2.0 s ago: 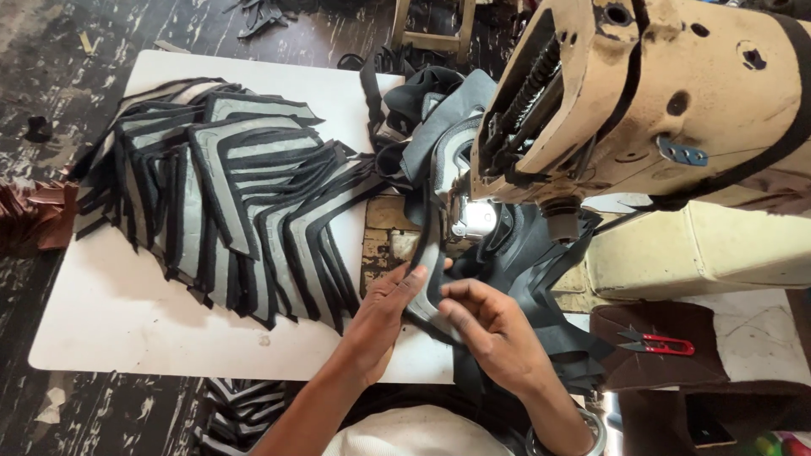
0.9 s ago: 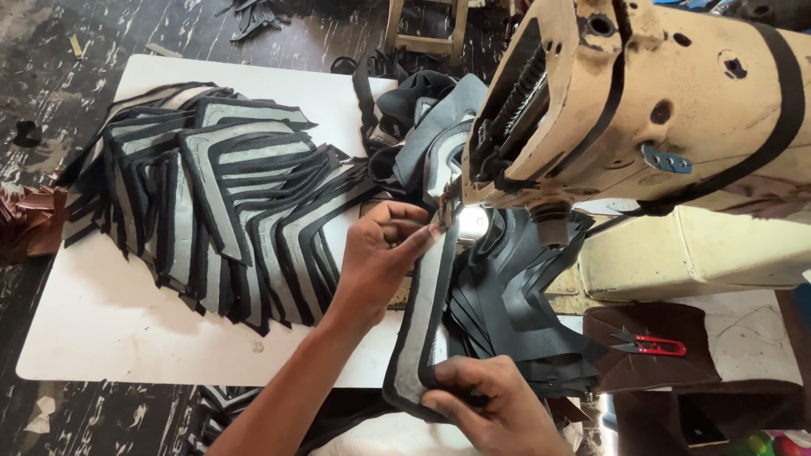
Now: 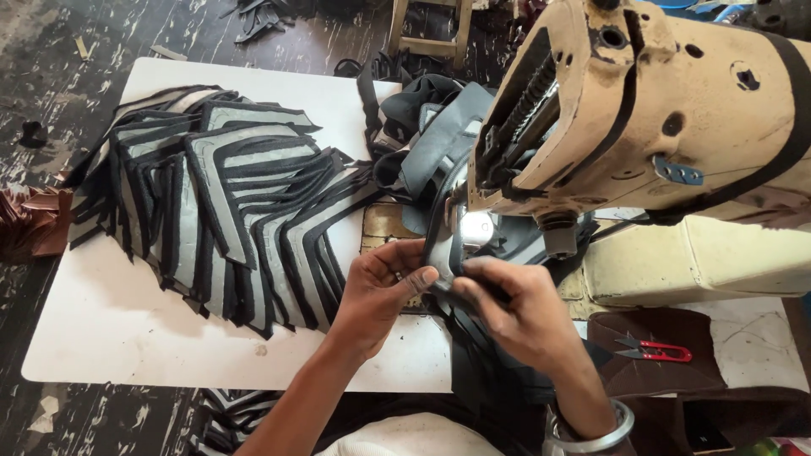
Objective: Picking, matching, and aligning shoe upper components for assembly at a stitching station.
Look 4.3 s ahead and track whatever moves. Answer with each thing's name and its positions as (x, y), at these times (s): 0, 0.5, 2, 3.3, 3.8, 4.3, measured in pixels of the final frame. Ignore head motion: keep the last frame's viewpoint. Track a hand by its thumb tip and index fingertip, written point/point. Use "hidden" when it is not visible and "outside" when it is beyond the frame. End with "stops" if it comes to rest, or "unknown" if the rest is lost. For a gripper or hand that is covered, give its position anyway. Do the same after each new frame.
grey and black V-shaped strip: (444, 251) (449, 229) (409, 154) stops
bundle of stitched shoe pieces: (428, 129) (428, 129) (428, 129) (423, 105) (409, 75) (406, 53)
left hand: (433, 279)/(433, 246) (441, 212)/(430, 193) (414, 202)/(412, 196) (432, 184)/(449, 128) (392, 80)/(412, 49) (395, 57)/(382, 39)
right hand: (458, 292)/(448, 279) (465, 247)/(454, 257) (460, 294)/(464, 306) (488, 318)/(508, 305) (491, 316)/(512, 301) (488, 314)/(510, 291)

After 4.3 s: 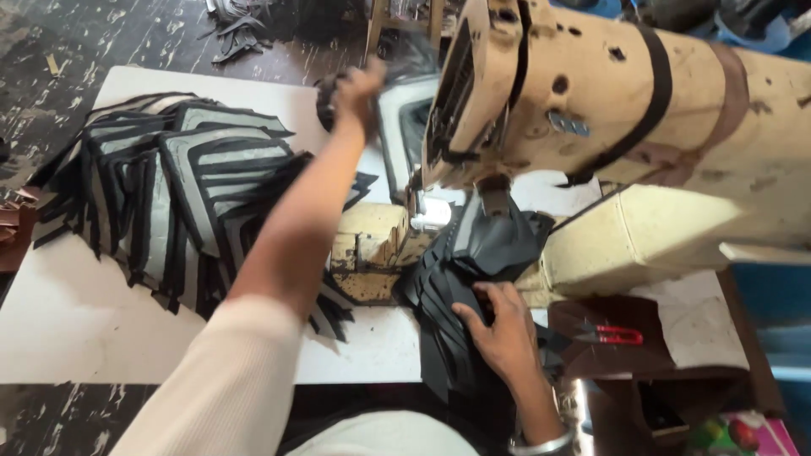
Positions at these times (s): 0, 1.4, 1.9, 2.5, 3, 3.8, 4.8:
grey and black V-shaped strip: hidden (269, 258) (351, 310) (357, 322) (318, 325) (398, 335) (394, 350)
black leather shoe panel: hidden (477, 326) (441, 301) (418, 319) (394, 322) (406, 371) (404, 354)
left hand: (369, 82)/(357, 66) (268, 266)/(261, 255) (335, 282)/(358, 276) (346, 298)/(358, 303) (308, 294)/(323, 307) (379, 334)/(388, 327) (390, 294)/(388, 272)
right hand: (454, 309)/(475, 289) (503, 345)/(490, 320) (441, 313)/(439, 317) (414, 364)/(423, 347) (386, 350)/(388, 346) (413, 364)/(410, 353) (394, 419)/(396, 412)

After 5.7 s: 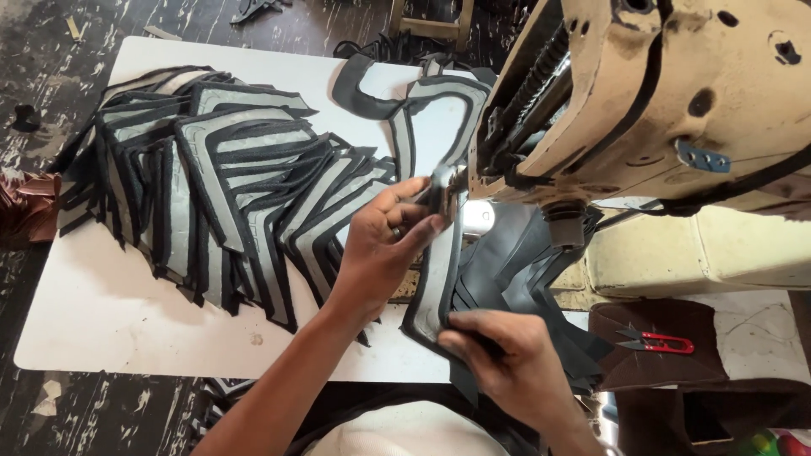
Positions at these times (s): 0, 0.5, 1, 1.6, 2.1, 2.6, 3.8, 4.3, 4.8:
grey and black V-shaped strip: (433, 285) (444, 242) (449, 231) (442, 218) (440, 178) (411, 116) stops
grey and black V-shaped strip: hidden hidden hidden hidden hidden (326, 227) (425, 305) (434, 322) (433, 319)
black leather shoe panel: (449, 298) (455, 262) hidden hidden hidden hidden hidden hidden hidden
black leather shoe panel: hidden hidden hidden hidden hidden (501, 283) (457, 339) (449, 360) (441, 365)
left hand: (445, 228)/(445, 216) (435, 257)/(440, 229) (440, 229)/(446, 199) (428, 257)/(437, 237) (441, 183)/(440, 181) (351, 246)/(330, 188) (416, 281)/(434, 282) (417, 328)/(435, 311) (426, 325)/(431, 293)
right hand: (443, 345)/(447, 325) (463, 269)/(454, 259) (452, 266)/(446, 258) (442, 292)/(434, 284) (461, 237)/(449, 253) (490, 307)/(512, 302) (461, 322)/(444, 297) (468, 354)/(455, 342) (450, 363)/(449, 368)

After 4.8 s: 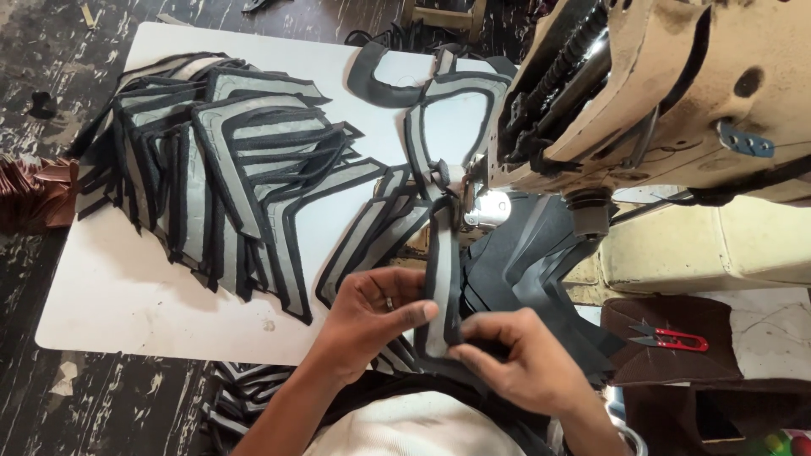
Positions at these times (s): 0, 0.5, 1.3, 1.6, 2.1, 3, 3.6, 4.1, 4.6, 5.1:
grey and black V-shaped strip: (438, 310) (437, 325) (438, 300) (445, 265) (453, 227) (452, 226) (457, 146) (430, 131) stops
black leather shoe panel: (446, 357) (453, 337) (453, 316) (459, 278) (467, 250) hidden hidden hidden hidden hidden
left hand: (432, 317)/(437, 283) (434, 282)/(438, 250) (450, 226)/(451, 191) (443, 242)/(448, 205) (448, 243)/(445, 219) (431, 257)/(437, 221) (444, 207)/(450, 199) (409, 204)/(407, 186) (344, 281)/(325, 248) (353, 246)/(362, 241)
right hand: (455, 355)/(454, 360) (448, 392)/(447, 388) (447, 364)/(450, 358) (458, 318)/(453, 305) (469, 241)/(468, 245) (451, 287)/(446, 277) (465, 245)/(450, 248) (488, 287)/(504, 291) (501, 302)/(513, 298) (484, 299)/(508, 302)

